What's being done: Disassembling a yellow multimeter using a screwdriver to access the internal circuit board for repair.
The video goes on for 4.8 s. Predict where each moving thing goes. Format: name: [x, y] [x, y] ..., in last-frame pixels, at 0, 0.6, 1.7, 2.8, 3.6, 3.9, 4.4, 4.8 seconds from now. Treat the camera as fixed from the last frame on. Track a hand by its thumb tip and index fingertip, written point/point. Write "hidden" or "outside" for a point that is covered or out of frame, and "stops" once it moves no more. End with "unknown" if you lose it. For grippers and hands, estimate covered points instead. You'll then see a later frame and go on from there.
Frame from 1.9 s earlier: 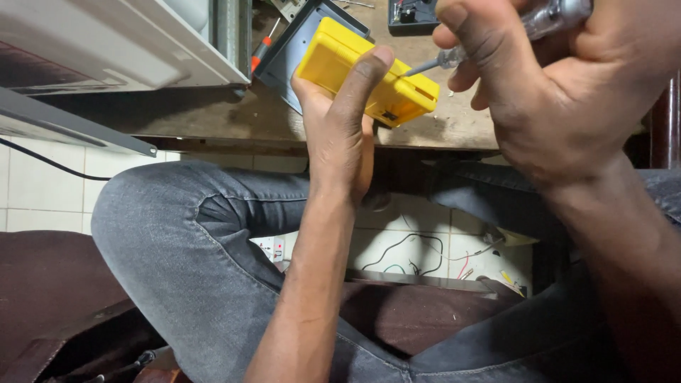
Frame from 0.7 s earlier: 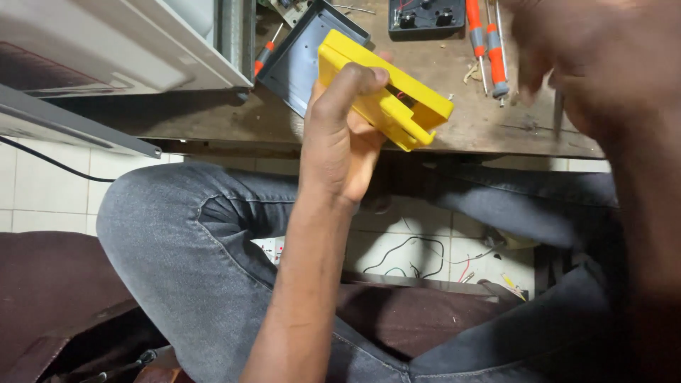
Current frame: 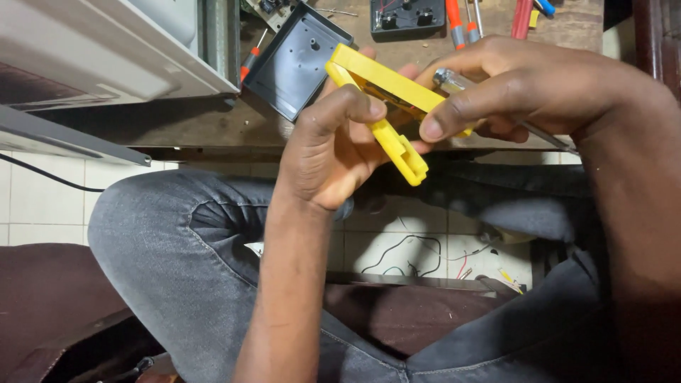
yellow multimeter body with green circuit board: [399, 87] [370, 85] [398, 92] [394, 96] [369, 112] [375, 114] [356, 103] [361, 109]
yellow multimeter back cover: [379, 126] [380, 110] [402, 91] [419, 97] [497, 43] [437, 79] [436, 72] [410, 80]
clear-handled screwdriver: [495, 109] [483, 93] [501, 98] [478, 95] [492, 66] [497, 56] [479, 41] [469, 38]
left hand: [380, 111]/[372, 55] [397, 121]/[360, 30] [419, 85]/[391, 71] [414, 110]/[394, 42] [380, 103]/[381, 36] [354, 56]/[379, 46] [309, 39]/[366, 35] [305, 40]/[385, 45]
right hand: [425, 136]/[422, 121] [431, 151]/[404, 101] [445, 125]/[398, 87] [411, 149]/[394, 83] [505, 74]/[454, 42] [465, 78]/[442, 61] [454, 63]/[441, 48] [409, 57]/[412, 33]

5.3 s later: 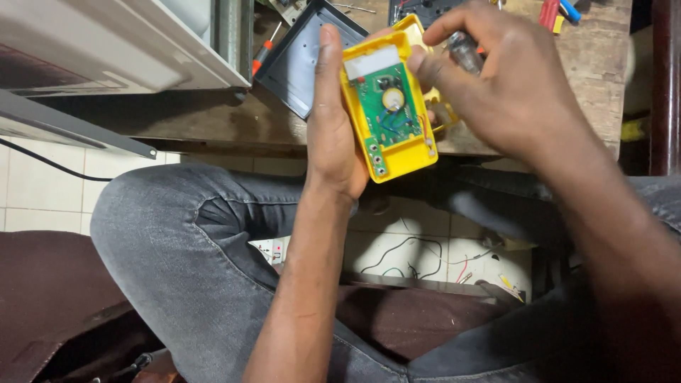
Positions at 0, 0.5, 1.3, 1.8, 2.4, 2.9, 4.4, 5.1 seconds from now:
yellow multimeter body with green circuit board: [389, 106] [372, 101] [384, 116] [433, 111] [416, 83] [416, 83] [406, 89] [412, 88]
yellow multimeter back cover: [430, 74] [427, 62] [293, 46] stops
clear-handled screwdriver: [468, 57] [483, 49] [462, 91] [494, 95] hidden hidden [413, 18] [413, 18]
orange-handled screwdriver: [478, 15] [478, 15] [478, 15] [478, 15] [478, 15] [478, 15] [434, 46] [437, 51]
left hand: [322, 37]/[395, 31] [292, 34]/[379, 29] [289, 49]/[364, 43] [286, 32]/[332, 7] [558, 258]/[536, 256] [514, 204]/[512, 198] [439, 145]/[373, 89] [431, 147]/[374, 89]
right hand: [413, 60]/[430, 47] [451, 61]/[452, 48] [423, 116]/[417, 90] [459, 121]/[467, 115] unknown

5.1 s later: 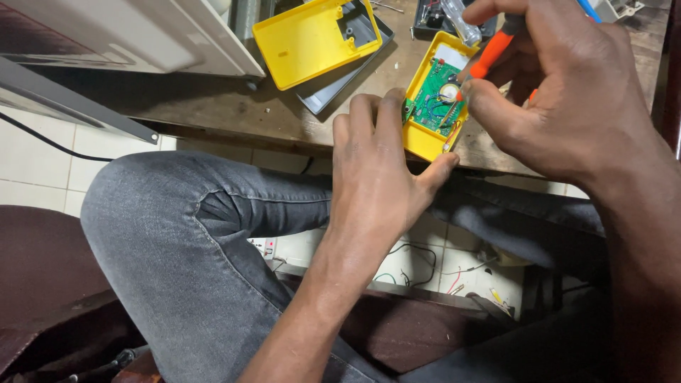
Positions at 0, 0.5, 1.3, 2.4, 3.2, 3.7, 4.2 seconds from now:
yellow multimeter body with green circuit board: [442, 97] [439, 97] [426, 98] [436, 98] [436, 96] [436, 97] [431, 100]
orange-handled screwdriver: [486, 61] [485, 62] [458, 109] [479, 95] [484, 94] [487, 80] [463, 84]
right hand: [479, 88]/[471, 26] [476, 87]/[476, 28] [465, 130]/[438, 97] [441, 120]/[468, 81] [485, 112]/[471, 87] [481, 99]/[473, 62] [452, 98]/[450, 55]

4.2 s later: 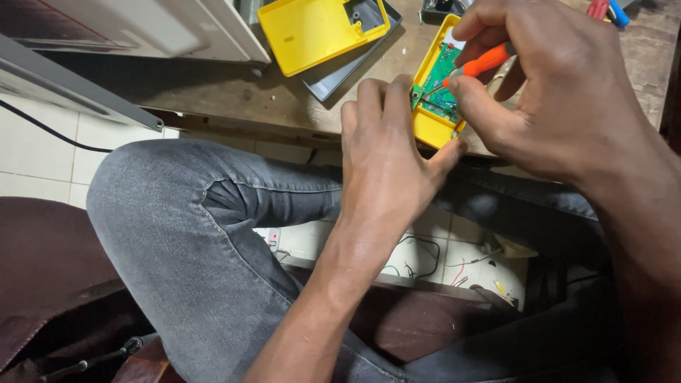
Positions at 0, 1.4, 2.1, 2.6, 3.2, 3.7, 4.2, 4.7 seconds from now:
yellow multimeter body with green circuit board: [443, 85] [445, 95] [446, 94] [434, 105] [449, 87] [442, 97] [444, 93] [447, 91]
orange-handled screwdriver: [479, 65] [454, 44] [456, 46] [443, 61] [448, 59] [466, 46] [457, 63] [472, 44]
right hand: [465, 82]/[464, 38] [422, 79]/[441, 30] [429, 77]/[436, 14] [451, 84]/[428, 57] [435, 87]/[428, 45] [434, 68]/[458, 36] [468, 88]/[437, 62] [452, 62]/[458, 34]

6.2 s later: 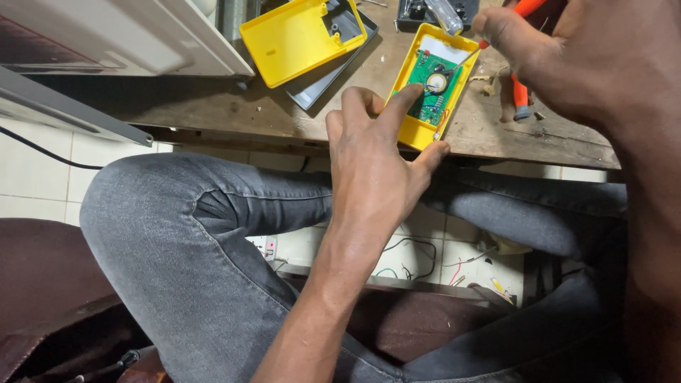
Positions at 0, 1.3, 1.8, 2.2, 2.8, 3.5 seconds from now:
orange-handled screwdriver: [517, 13] [487, 21] [486, 25] [486, 25] [490, 26] [492, 25]
right hand: [482, 9]/[573, 61] [474, 47]/[475, 33] [494, 51]/[461, 47] [494, 49]/[453, 51] [503, 48]/[469, 45] [448, 54]/[490, 60]

